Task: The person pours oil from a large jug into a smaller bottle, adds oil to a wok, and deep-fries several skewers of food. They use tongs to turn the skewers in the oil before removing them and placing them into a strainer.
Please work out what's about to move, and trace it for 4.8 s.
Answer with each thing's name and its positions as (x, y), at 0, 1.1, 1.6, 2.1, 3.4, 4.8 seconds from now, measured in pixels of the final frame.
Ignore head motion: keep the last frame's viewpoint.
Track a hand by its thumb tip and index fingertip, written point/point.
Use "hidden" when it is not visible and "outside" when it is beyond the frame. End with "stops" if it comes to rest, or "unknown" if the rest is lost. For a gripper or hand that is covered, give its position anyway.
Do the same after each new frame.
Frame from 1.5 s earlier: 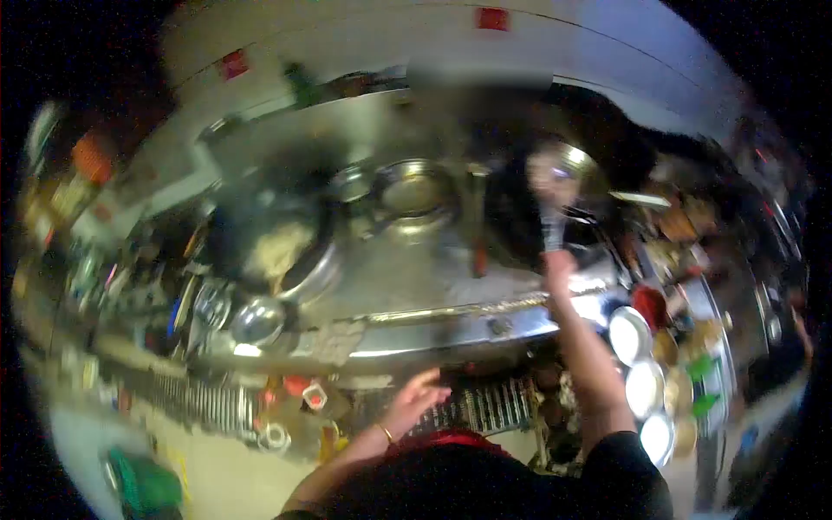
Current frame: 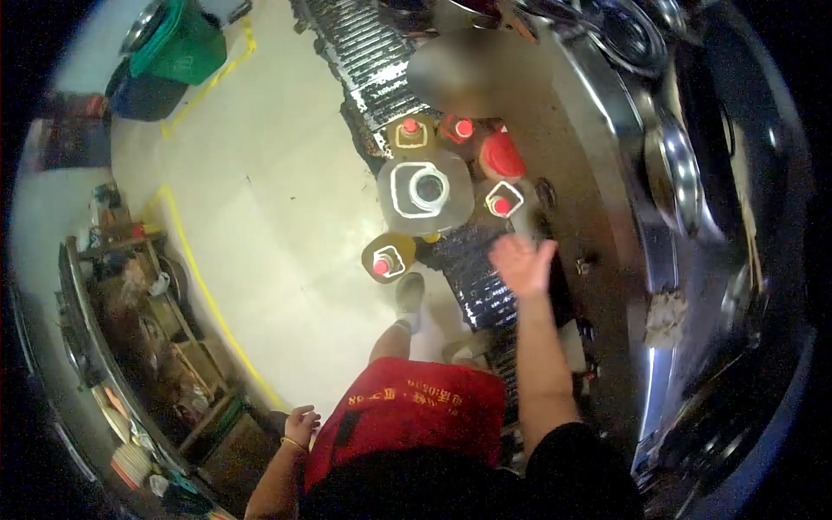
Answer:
large empty clear plastic jug: (425, 194) (322, 186) (342, 204) (320, 211) stops
bottle of yellow oil with white handle: (387, 257) (387, 257) (387, 257) (387, 257) (390, 262) (619, 478)
red bottle cap: (381, 268) (381, 268) (381, 268) (381, 268) hidden outside
bunch of pale spiral skewers on bamboo sticks: (741, 214) (741, 214) (741, 214) (741, 214) (746, 187) (730, 475)
left hand: (311, 412)/(311, 406) (249, 249)/(265, 240) (342, 325)/(355, 321) (373, 382)/(375, 380) (377, 266)/(384, 267) outside
right hand: (549, 242)/(517, 233) (305, 186)/(307, 174) (339, 257)/(331, 229) (515, 286)/(518, 279) (760, 270)/(759, 272) (701, 496)/(701, 494)

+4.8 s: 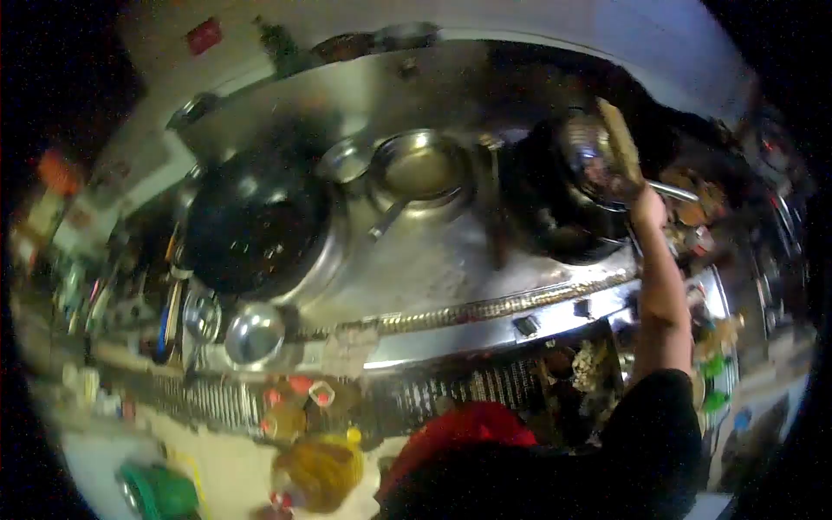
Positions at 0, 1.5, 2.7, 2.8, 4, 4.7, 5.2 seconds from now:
bottle of yellow oil with white handle: (318, 473) (406, 244) (399, 237) (404, 234) (278, 314) (283, 296) (294, 293)
red bottle cap: (278, 500) (412, 211) hidden hidden (244, 262) hidden hidden
bunch of pale spiral skewers on bamboo sticks: (620, 143) (627, 171) stops
left hand: (273, 511)/(280, 509) (430, 299)/(427, 257) (422, 293)/(421, 259) (424, 294)/(417, 260) (269, 310)/(287, 289) (268, 296)/(283, 274) unknown
right hand: (642, 197)/(643, 194) (421, 223)/(423, 203) (465, 270)/(448, 260) (455, 274)/(441, 259) (240, 246)/(248, 246) (252, 241)/(260, 241) (247, 244)/(255, 243)

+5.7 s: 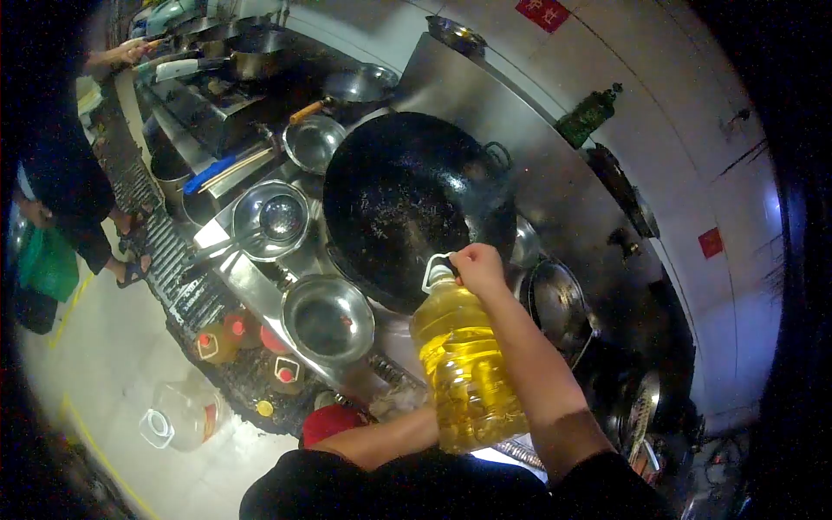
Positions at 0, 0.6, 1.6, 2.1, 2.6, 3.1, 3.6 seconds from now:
bottle of yellow oil with white handle: (467, 363) (475, 339) (433, 388) (444, 419) (457, 442) (419, 459) (427, 449)
red bottle cap: hidden hidden hidden (549, 394) (579, 430) (539, 446) (556, 404)
right hand: (454, 255)/(457, 262) (510, 231)/(512, 235) (601, 406)/(596, 387) (640, 500)/(642, 494) outside outside unknown

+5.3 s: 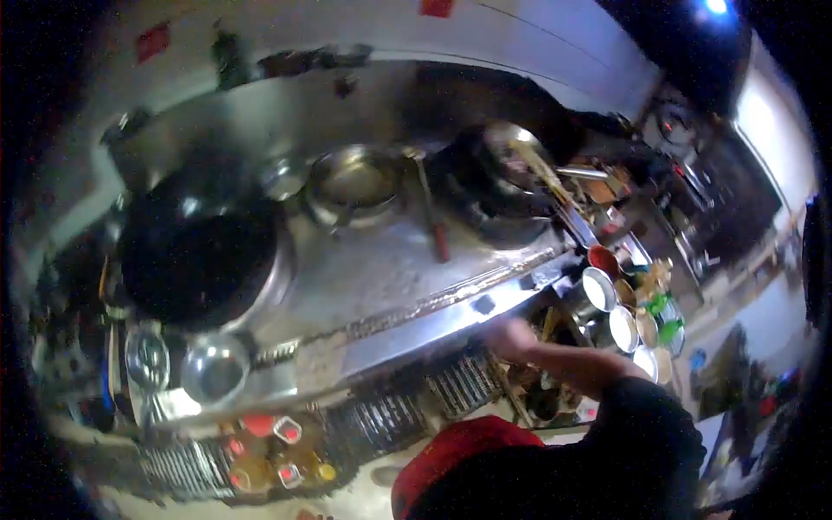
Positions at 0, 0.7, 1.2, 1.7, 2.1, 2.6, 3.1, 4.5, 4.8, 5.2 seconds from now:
bunch of meat skewers on metal sticks: (523, 178) (539, 163) (494, 110) (181, 280) (187, 290) (208, 297) stops
bunch of pale spiral skewers on bamboo sticks: (537, 166) (535, 166) (554, 122) (224, 239) (222, 263) (224, 263) (238, 274) stops
left hand: (313, 506)/(317, 502) (546, 186)/(548, 194) (505, 181)/(506, 191) (230, 304)/(234, 309) (223, 306)/(228, 308) (226, 440)/(233, 434) (152, 372)/(153, 365) unknown
right hand: (513, 305)/(516, 308) (568, 195)/(568, 196) (561, 169)/(557, 172) (263, 262)/(263, 265) (237, 286)/(240, 290) (253, 291)/(253, 294) (269, 293)/(271, 269) (487, 267)/(499, 236) (510, 289)/(519, 261) (520, 299)/(526, 274)

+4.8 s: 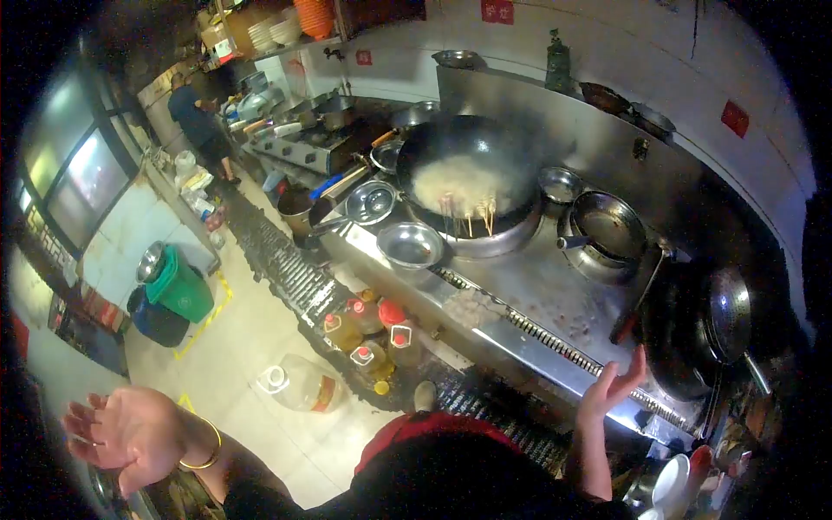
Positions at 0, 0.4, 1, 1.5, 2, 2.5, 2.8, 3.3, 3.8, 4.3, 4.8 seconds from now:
left hand: (126, 501)/(72, 433) (126, 487)/(76, 419) (116, 335)/(102, 299) (140, 257)/(132, 230) (153, 238)/(145, 224) (155, 238)/(153, 219) (155, 239)/(148, 218) (162, 244)/(161, 218) (167, 245)/(166, 220) (189, 236)/(189, 211) (181, 244)/(184, 217)
right hand: (618, 363)/(642, 351) (616, 375)/(637, 361) (569, 304)/(593, 289) (468, 247)/(467, 241) (483, 217)/(489, 214) (488, 228)/(493, 227) (486, 238)/(490, 238) (478, 227)/(477, 233) (496, 221)/(501, 225) (513, 234)/(517, 238) (490, 220)/(486, 224)

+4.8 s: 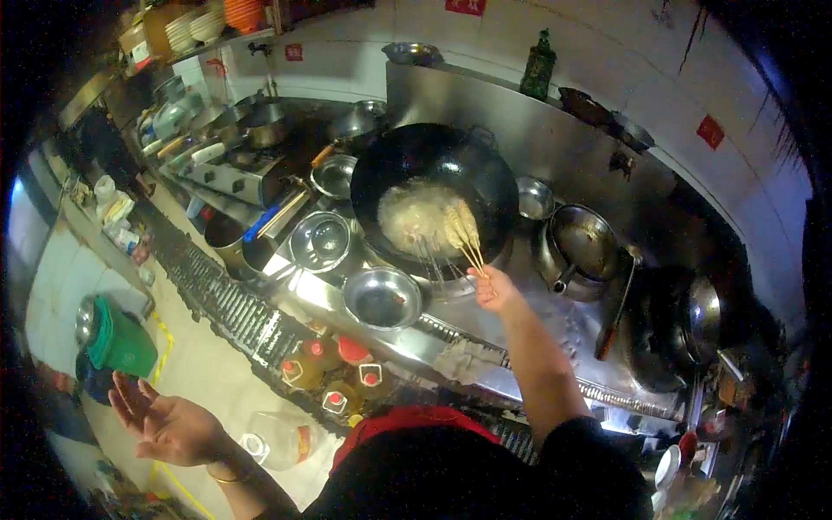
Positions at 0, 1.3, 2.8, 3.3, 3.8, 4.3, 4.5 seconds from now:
bunch of meat skewers on metal sticks: (425, 247) (409, 243) (422, 239) (418, 238) (419, 246) (406, 241) (417, 250)
left hand: (132, 451)/(110, 391) (402, 278)/(412, 281) (428, 267)/(430, 272) (401, 263)/(401, 268) (447, 272)/(450, 281) (421, 273)/(422, 282) (434, 271)/(440, 285)
right hand: (481, 267)/(477, 273) (426, 273)/(427, 275) (442, 274)/(444, 277) (466, 269)/(471, 270) (444, 267)/(443, 275) (455, 270)/(460, 272) (435, 269)/(435, 274)

